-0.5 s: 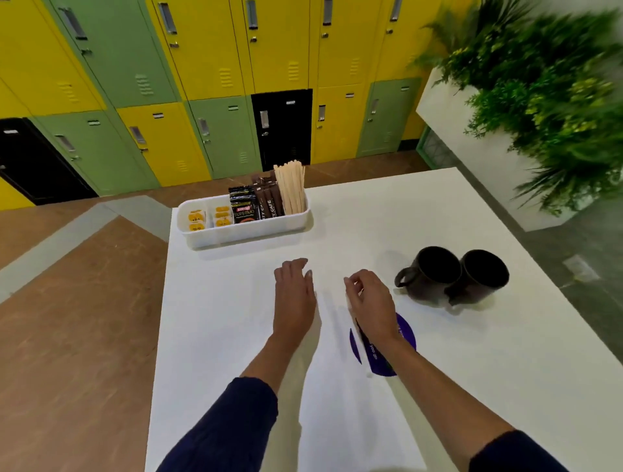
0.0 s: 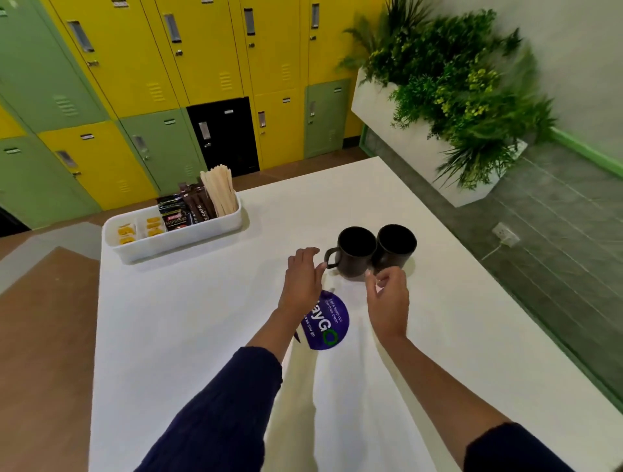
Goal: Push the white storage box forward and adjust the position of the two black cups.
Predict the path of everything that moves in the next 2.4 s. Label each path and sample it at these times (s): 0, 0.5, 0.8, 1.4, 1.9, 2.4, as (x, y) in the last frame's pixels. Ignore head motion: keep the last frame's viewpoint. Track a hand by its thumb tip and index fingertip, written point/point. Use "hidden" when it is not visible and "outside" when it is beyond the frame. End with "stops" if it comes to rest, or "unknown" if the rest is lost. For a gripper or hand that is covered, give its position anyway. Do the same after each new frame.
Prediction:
black cup: (354, 252) (356, 251) (321, 222) (264, 193) (258, 192) (257, 191)
black cup: (393, 248) (396, 244) (368, 218) (300, 184) (292, 182) (292, 182)
left hand: (322, 260)/(317, 249) (339, 255)/(338, 265) (318, 233)/(320, 245) (276, 201)/(274, 205) (278, 195)/(274, 200) (279, 193)/(274, 199)
right hand: (370, 272)/(377, 281) (381, 260)/(379, 269) (367, 234)/(360, 242) (308, 189)/(308, 204) (305, 187)/(305, 199) (306, 185)/(302, 195)

